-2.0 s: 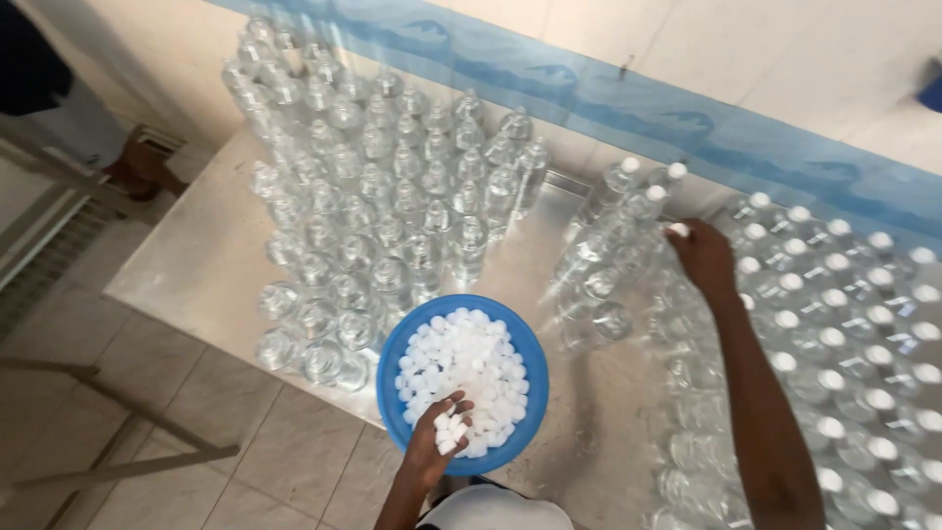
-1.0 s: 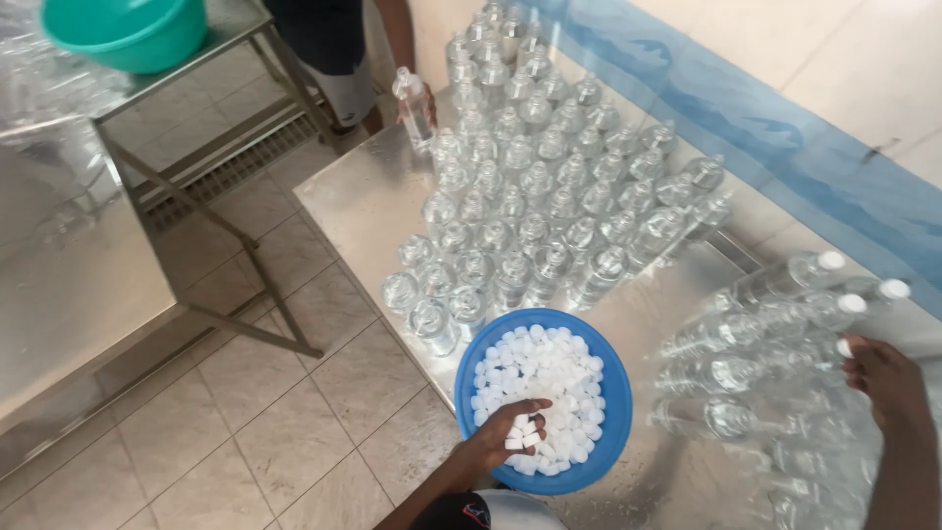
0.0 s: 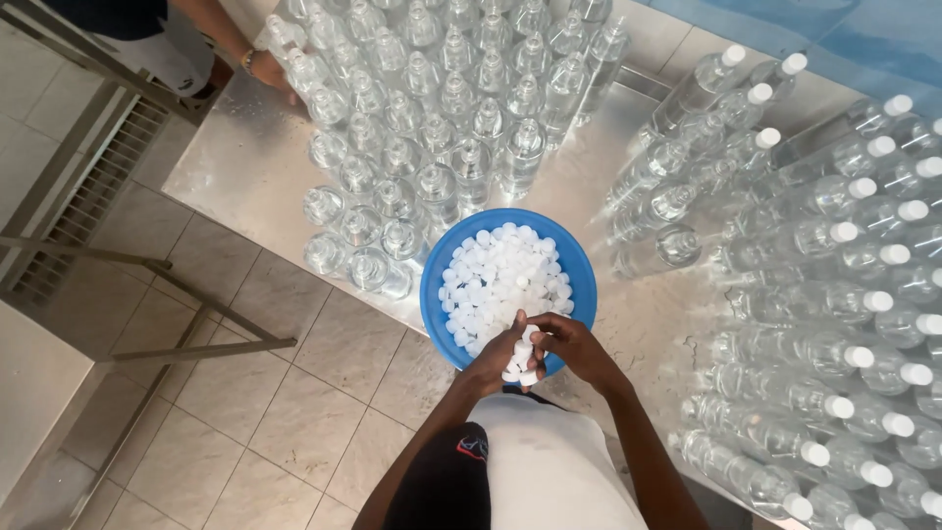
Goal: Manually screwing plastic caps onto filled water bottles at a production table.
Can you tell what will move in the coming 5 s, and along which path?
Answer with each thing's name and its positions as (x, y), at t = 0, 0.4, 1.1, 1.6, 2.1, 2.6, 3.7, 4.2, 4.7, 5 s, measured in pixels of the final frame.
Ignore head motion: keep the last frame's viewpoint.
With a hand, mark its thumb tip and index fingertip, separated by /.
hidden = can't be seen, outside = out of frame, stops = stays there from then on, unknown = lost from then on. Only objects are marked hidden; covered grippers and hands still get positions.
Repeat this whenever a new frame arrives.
handful of white caps: (520, 362) (507, 350) (496, 352) (507, 348) (524, 339) (501, 345) (496, 333) (513, 332) (541, 345) (549, 332)
white bottle cap: (531, 333) (697, 176) (719, 126) (718, 130) (724, 113) stops
white bottle cap: hidden hidden hidden hidden (538, 314) (670, 155) (681, 145) (687, 143) stops
white bottle cap: hidden hidden hidden hidden hidden hidden hidden hidden (556, 306) (612, 251)
left hand: (522, 307)/(546, 355) (516, 321)/(525, 320) (499, 312)/(512, 316) (508, 309)/(523, 311) (533, 303)/(553, 317) (520, 309)/(530, 313) (501, 294)/(510, 305) (509, 292)/(536, 303) (552, 309)/(556, 319) (557, 294)/(580, 297)
right hand: (534, 334)/(522, 321) (677, 186)/(695, 159) (711, 117)/(714, 126) (717, 123)/(717, 125) (566, 298)/(559, 265) (667, 165)/(669, 135) (680, 137)/(673, 136) (674, 143)/(690, 119) (549, 311)/(543, 304) (622, 251)/(612, 243)

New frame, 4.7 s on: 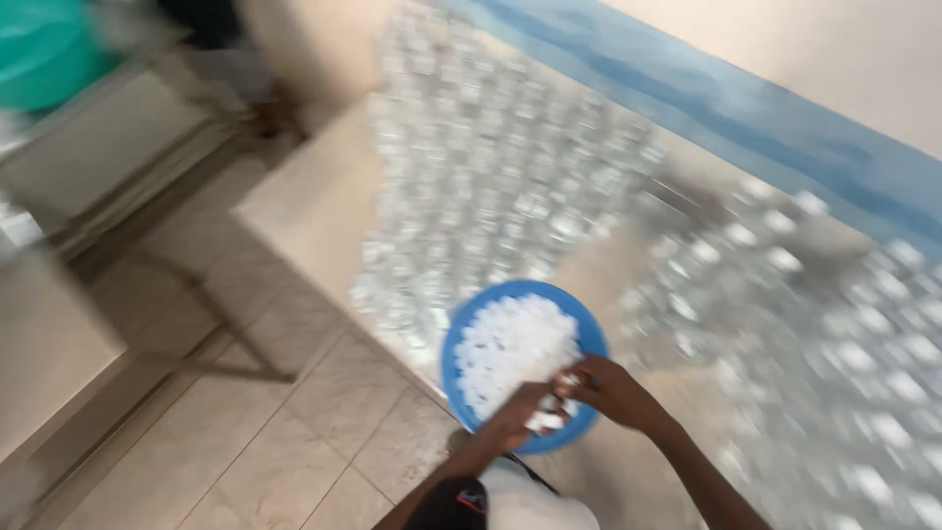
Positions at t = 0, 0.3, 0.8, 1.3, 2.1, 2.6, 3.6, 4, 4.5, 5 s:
handful of white caps: (548, 417) (558, 405) (534, 396) (540, 384) (531, 395) (529, 399) (562, 386) (527, 402) (536, 408) (537, 374)
white bottle cap: (568, 380) (626, 337) (745, 271) (738, 275) (750, 273) stops
white bottle cap: hidden hidden hidden hidden (689, 297) (716, 289) stops
white bottle cap: hidden hidden hidden hidden hidden hidden (667, 354) (710, 338) (732, 332) (717, 334)
left hand: (563, 383)/(565, 394) (570, 367)/(591, 376) (541, 368)/(557, 371) (548, 357)/(560, 359) (533, 361)/(550, 365) (538, 366)/(549, 371) (589, 390)/(577, 359) (542, 378)/(550, 375) (553, 371)/(566, 369) (537, 347)/(551, 357)
right hand: (560, 383)/(555, 377) (635, 339)/(626, 330) (744, 266)/(738, 268) (743, 270)/(740, 269) (679, 304)/(682, 286) (702, 290)/(697, 285) (656, 354)/(660, 345) (714, 333)/(709, 330) (716, 328)/(725, 327) (537, 373)/(536, 357)

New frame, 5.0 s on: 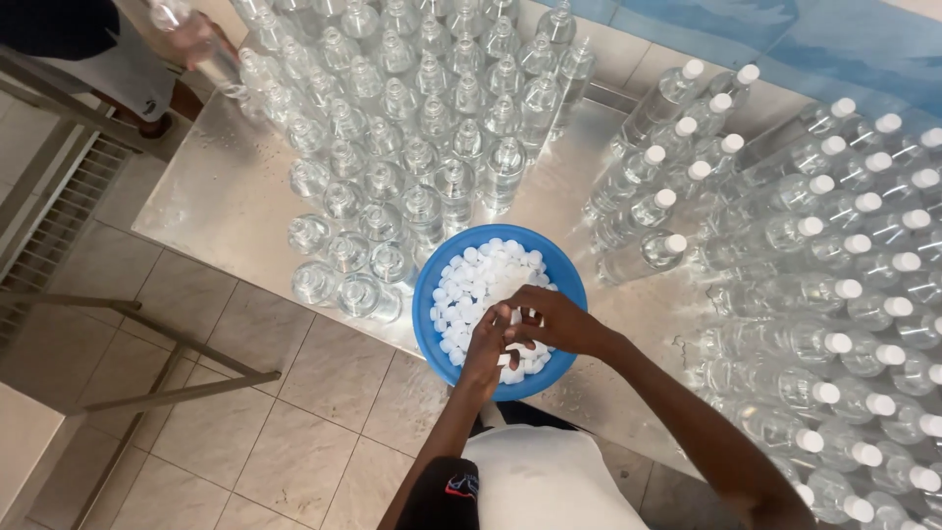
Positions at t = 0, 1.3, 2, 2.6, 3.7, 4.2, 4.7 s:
white bottle cap: (676, 243) (676, 243) (676, 243) (676, 243) (685, 271) (610, 258) (460, 277)
white bottle cap: (517, 315) (503, 139) stops
white bottle cap: hidden (483, 309) (509, 107) (504, 91) stops
clear filled water bottle: (643, 256) (643, 256) (643, 256) hidden (648, 270) (515, 308) (436, 353)
left hand: (501, 301)/(519, 304) (476, 302)/(476, 294) (471, 294)/(485, 284) (439, 325)/(450, 323) (551, 353)/(554, 317) (475, 368)/(536, 317) (433, 368)/(458, 353)
right hand: (507, 328)/(503, 310) (495, 139)/(509, 120) (492, 118)/(498, 100) (492, 93)/(490, 97) (659, 273)/(680, 261) (579, 272)/(580, 255) (550, 302)/(540, 296)

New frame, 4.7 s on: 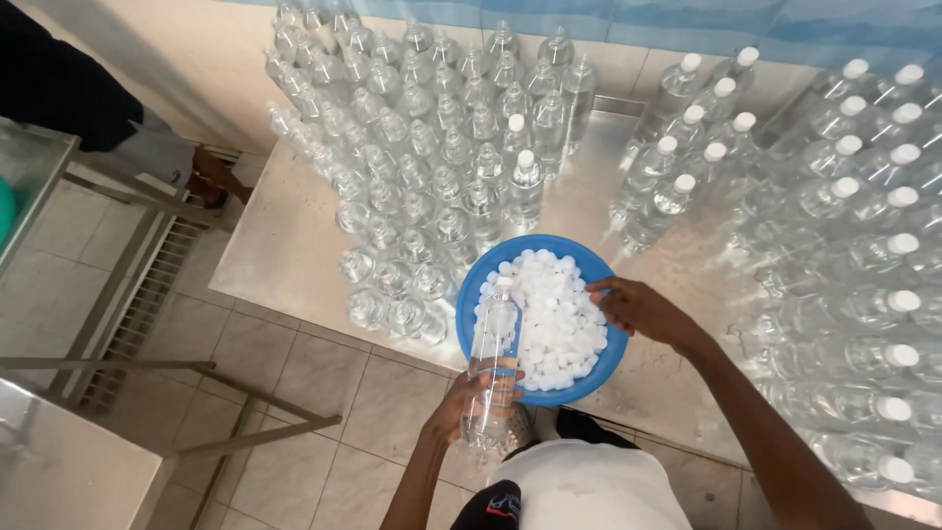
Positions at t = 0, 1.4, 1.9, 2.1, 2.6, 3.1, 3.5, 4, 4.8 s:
white bottle cap: (684, 183) (684, 183) (684, 183) (684, 183) (684, 183) (684, 183) (687, 198) (723, 240) (521, 275)
white bottle cap: (503, 284) (612, 341) (745, 285) (772, 260) (852, 227) (843, 217) stops
clear filled water bottle: (492, 368) (549, 374) (670, 316) (711, 288) (801, 253) hidden hidden hidden (777, 233)
clear filled water bottle: (655, 213) (655, 213) (655, 213) (655, 213) (655, 213) (655, 213) (660, 216) (660, 290) (517, 354)
left hand: (490, 374)/(512, 361) (545, 429)/(534, 354) (647, 355)/(640, 286) (629, 339)/(621, 278) (563, 330)/(550, 302) (591, 330)/(580, 308) (578, 335)/(570, 312) (617, 344)/(628, 269) (520, 348)/(531, 344)
right hand: (592, 295)/(583, 294) (599, 344)/(610, 353) (731, 284)/(727, 284) (751, 260)/(766, 254) (822, 229)/(844, 229) (754, 210)/(777, 192) (670, 199)/(688, 195) (686, 243)/(697, 240) (570, 282)/(561, 268)

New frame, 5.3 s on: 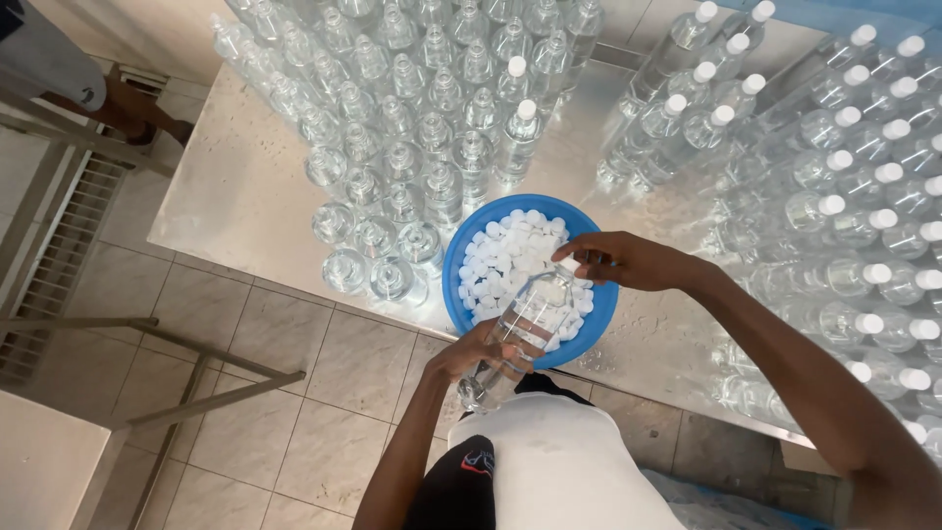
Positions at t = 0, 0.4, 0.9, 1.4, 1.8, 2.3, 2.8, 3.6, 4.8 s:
white bottle cap: (723, 113) (723, 113) (723, 113) (723, 113) (723, 113) (723, 113) (723, 113) (723, 113) (670, 213)
white bottle cap: (570, 264) (584, 287) (599, 284) (602, 308) (638, 318) (673, 328) (792, 266) (809, 252) hidden
clear filled water bottle: (518, 334) (520, 346) (534, 327) (530, 347) (530, 383) (592, 326) (725, 276) (757, 265) hidden
clear filled water bottle: (686, 144) (686, 144) (686, 144) (686, 144) (686, 144) (686, 144) (686, 144) (686, 144) (602, 288)
left hand: (515, 354)/(539, 326) (512, 371)/(539, 336) (531, 365)/(529, 300) (517, 378)/(540, 334) (505, 397)/(555, 390) (585, 356)/(610, 301) (628, 313)/(628, 252) (558, 320)/(547, 287) (578, 310)/(608, 266)
right hand: (576, 267)/(560, 258) (583, 294)/(576, 288) (596, 262)/(589, 259) (597, 305)/(606, 300) (620, 376)/(607, 346) (664, 311)/(655, 324) (767, 263)/(784, 260) (791, 250)/(825, 251) (642, 221)/(640, 220)

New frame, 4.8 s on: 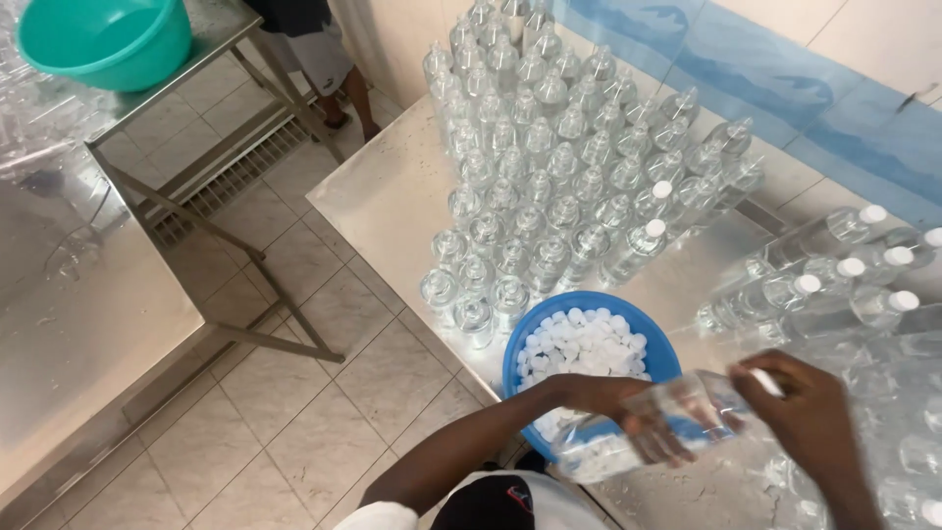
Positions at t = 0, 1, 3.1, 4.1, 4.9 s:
white bottle cap: (765, 383) (613, 354) hidden outside outside
clear filled water bottle: (662, 424) (558, 417) (624, 486) (786, 522) (818, 527)
left hand: (634, 428)/(678, 404) (574, 401)/(588, 396) unknown
right hand: (733, 377)/(731, 376) (637, 361)/(625, 342) (697, 515)/(702, 516) outside outside

